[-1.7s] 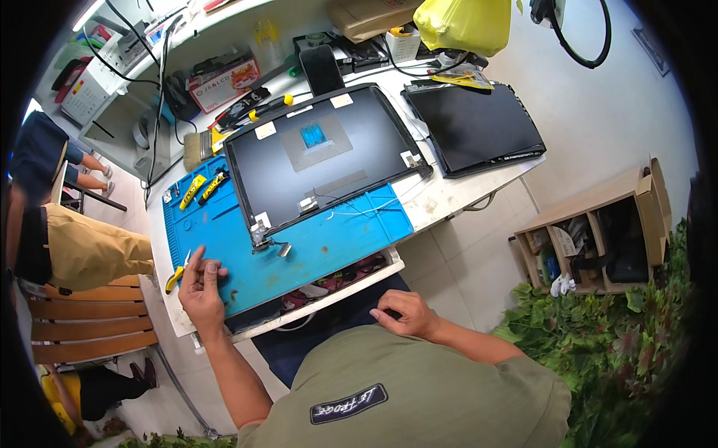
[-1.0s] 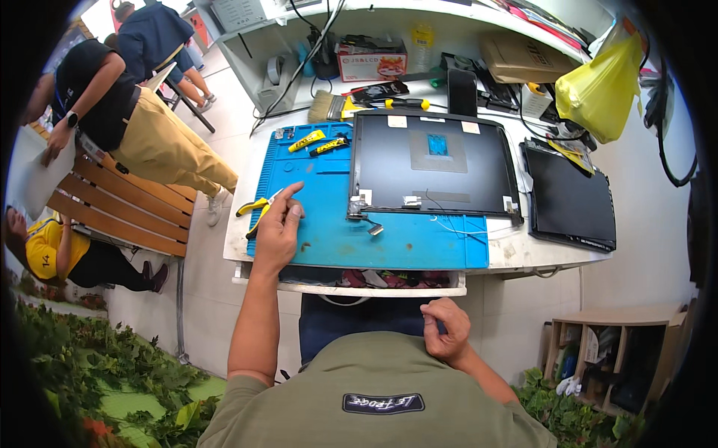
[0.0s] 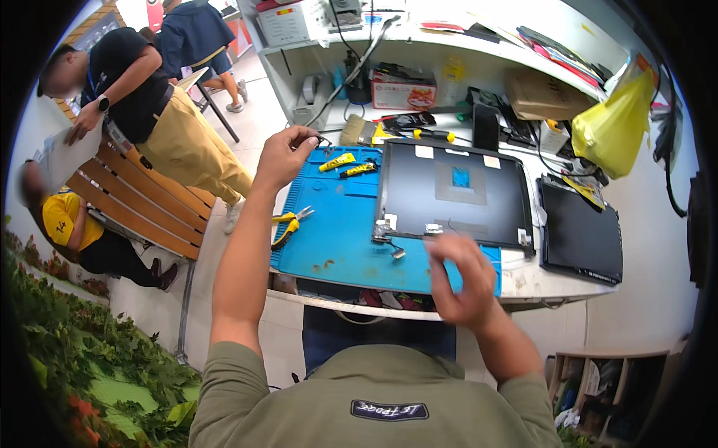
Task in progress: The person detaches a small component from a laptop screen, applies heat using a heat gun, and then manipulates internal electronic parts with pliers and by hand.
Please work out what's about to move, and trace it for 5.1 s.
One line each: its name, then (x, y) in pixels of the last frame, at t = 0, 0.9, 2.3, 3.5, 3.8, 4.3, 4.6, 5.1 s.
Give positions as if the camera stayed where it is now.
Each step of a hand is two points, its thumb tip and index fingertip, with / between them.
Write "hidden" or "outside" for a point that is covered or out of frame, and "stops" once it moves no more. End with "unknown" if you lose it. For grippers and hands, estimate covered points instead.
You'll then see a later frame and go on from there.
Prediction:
small metal laptop hinge: (313, 138) (379, 244) (383, 277) (380, 301) (389, 305) (406, 305) (425, 300) (398, 307)
left hand: (314, 144)/(314, 140) (373, 246)/(374, 240) (380, 275)/(382, 270) (371, 304)/(381, 292) (345, 265)/(347, 253) (346, 260)/(347, 252) (300, 241)/(305, 229) (284, 248)/(277, 220)
right hand: (433, 262)/(427, 242) (377, 263)/(383, 256) (386, 288)/(386, 280) (378, 307)/(377, 296) (383, 311)/(381, 307) (407, 309)/(400, 307) (425, 300)/(419, 295) (398, 307)/(394, 300)

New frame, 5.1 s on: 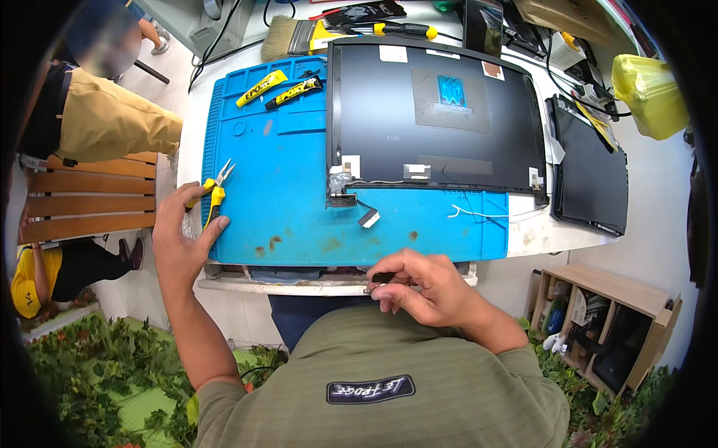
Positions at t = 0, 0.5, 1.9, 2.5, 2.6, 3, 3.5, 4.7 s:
yellow-handled needle-nose pliers: (214, 189) (189, 242) (329, 285) (324, 294) (325, 295) (326, 284) (323, 280) (314, 264)
small metal laptop hinge: (379, 280) (383, 258) (372, 263) (372, 276) (376, 279) (377, 268) (376, 262) (362, 254)
left hand: (220, 221)/(200, 189) (173, 261)/(201, 219) (346, 299)/(334, 271) (348, 306)/(327, 282) (350, 307)/(327, 284) (347, 295)/(327, 276) (346, 288)/(324, 272) (340, 269)/(314, 260)
right hand: (379, 290)/(373, 278) (392, 254)/(373, 243) (383, 263)/(358, 258) (366, 290)/(356, 284) (367, 292)/(356, 291) (370, 282)/(359, 285) (365, 276)/(355, 278) (354, 274)/(348, 241)

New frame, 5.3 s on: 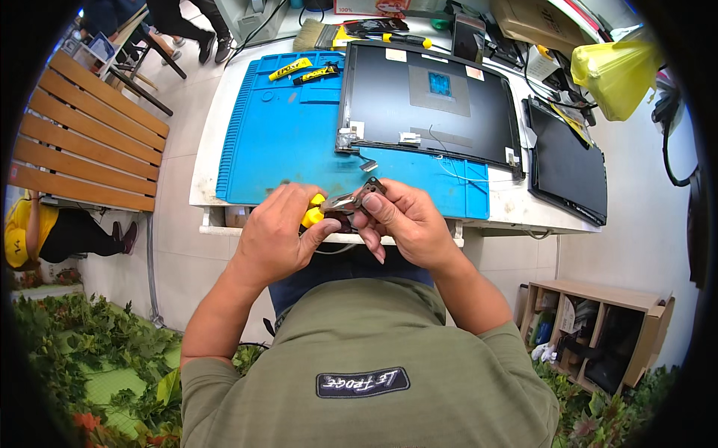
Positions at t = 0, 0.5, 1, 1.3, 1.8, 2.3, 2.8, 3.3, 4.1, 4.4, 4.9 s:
yellow-handled needle-nose pliers: (316, 209) (318, 217) (316, 213) (291, 184) (269, 150) stops
small metal laptop hinge: (369, 192) (366, 197) (364, 193) (365, 176) (333, 180) (329, 185) (334, 175) (320, 203) (336, 190) (327, 196) (338, 185)
left hand: (340, 223)/(320, 197) (339, 231)/(324, 206) (340, 226)/(316, 210) (311, 190)/(289, 173) (317, 168)/(326, 174) (321, 181)/(328, 185) (319, 189)/(314, 198) (321, 201)/(316, 226) (325, 205)/(321, 220) stops
right hand: (370, 192)/(362, 218) (373, 196)/(351, 216) (358, 205)/(354, 201) (359, 186)/(347, 188) (341, 194)/(332, 150) (335, 198)/(327, 164) (343, 172)/(330, 166) (334, 220)/(318, 183) (346, 193)/(341, 181) (338, 221)/(327, 201) (362, 185)/(351, 174)

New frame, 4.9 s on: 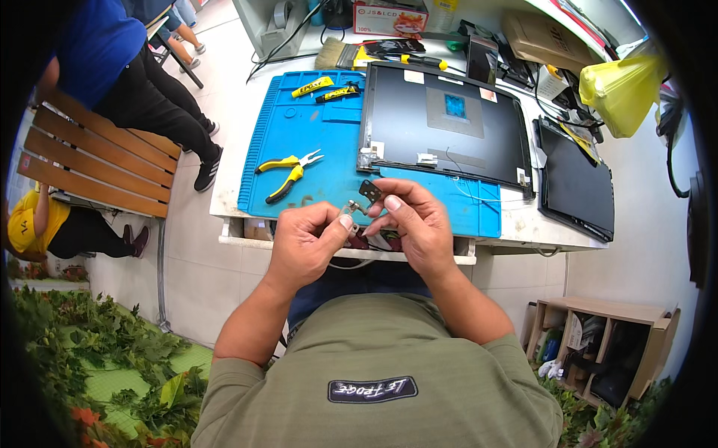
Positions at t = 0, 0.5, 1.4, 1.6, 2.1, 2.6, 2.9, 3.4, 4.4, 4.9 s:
yellow-handled needle-nose pliers: (293, 166) (293, 166) (293, 166) (293, 166) (293, 166) (293, 166) (293, 166) (263, 165) (345, 203) (345, 207)
small metal laptop hinge: (359, 203) (352, 216) (354, 213) (353, 217) (361, 203) (350, 216) (377, 191) (373, 185) (380, 183) (381, 186)
left hand: (348, 216)/(345, 235) (347, 219)/(343, 232) (352, 219)/(344, 232) (351, 222)/(342, 234) (350, 216)/(344, 232) (347, 216)/(349, 231) (316, 191)/(305, 167) (266, 175)/(275, 156) (357, 213)/(341, 196) (360, 219)/(340, 199)
right hand: (382, 203)/(372, 193) (360, 239)/(361, 212) (362, 237)/(354, 218) (362, 231)/(359, 209) (368, 206)/(357, 193) (357, 232)/(350, 197) (380, 198)/(368, 194) (380, 179)/(373, 175) (382, 194)/(379, 177) (380, 197)/(380, 178)

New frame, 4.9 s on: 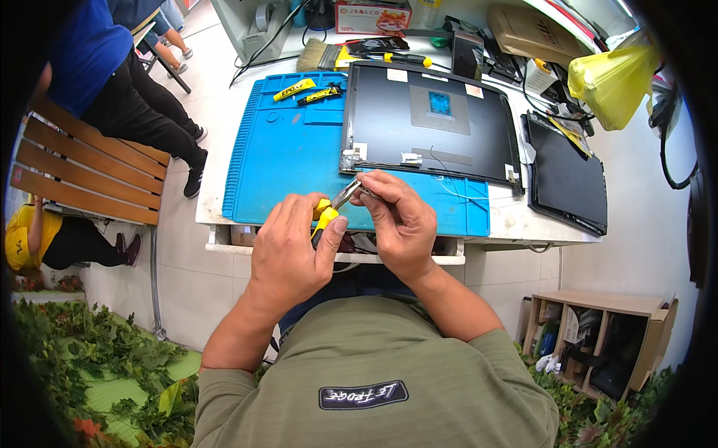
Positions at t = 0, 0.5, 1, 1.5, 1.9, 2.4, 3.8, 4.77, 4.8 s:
yellow-handled needle-nose pliers: (326, 212) (330, 212) (329, 212) (325, 212) (319, 211) (265, 169) (265, 169) (271, 194) (283, 201)
small metal laptop hinge: (363, 188) (366, 190) (367, 191) (367, 190) (362, 188) (356, 176) (336, 205) (364, 190) (365, 189)
left hand: (343, 223)/(322, 204) (347, 222)/(327, 204) (346, 221)/(328, 203) (343, 224)/(323, 205) (337, 221)/(319, 205) (309, 178)/(306, 174) (328, 203)/(331, 215) (261, 192)/(281, 183) (274, 199)/(290, 190)
right hand: (364, 200)/(362, 181) (363, 201)/(364, 182) (366, 203)/(364, 184) (369, 199)/(360, 184) (365, 196)/(354, 183) (360, 191)/(354, 163) (344, 213)/(339, 188) (371, 191)/(371, 184) (370, 192)/(372, 184)

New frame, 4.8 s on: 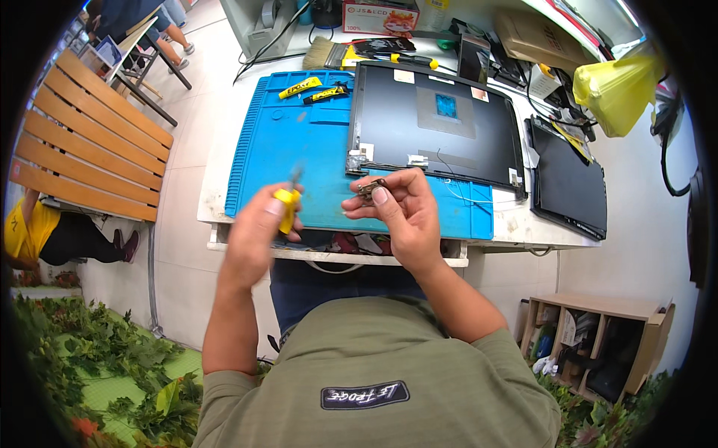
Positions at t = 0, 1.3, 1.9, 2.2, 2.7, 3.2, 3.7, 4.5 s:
yellow-handled needle-nose pliers: (287, 200) (327, 219) (326, 222) (325, 225) (323, 229) (270, 170) stops
small metal laptop hinge: (371, 190) (365, 198) (363, 197) (366, 200) (369, 199) (360, 179) (339, 199) (350, 194)
left hand: (278, 199)/(294, 190) (342, 229)/(324, 205) (341, 231)/(323, 212) (341, 233)/(324, 215) (336, 238)/(324, 218) (294, 172)/(285, 157) (327, 193)/(344, 193) (336, 212)/(333, 213)
right hand: (376, 194)/(378, 185) (370, 212)/(376, 201) (362, 208)/(363, 190) (364, 208)/(361, 194) (380, 194)/(360, 207) (362, 196)/(354, 173) (359, 216)/(345, 187) (366, 185)/(354, 188)

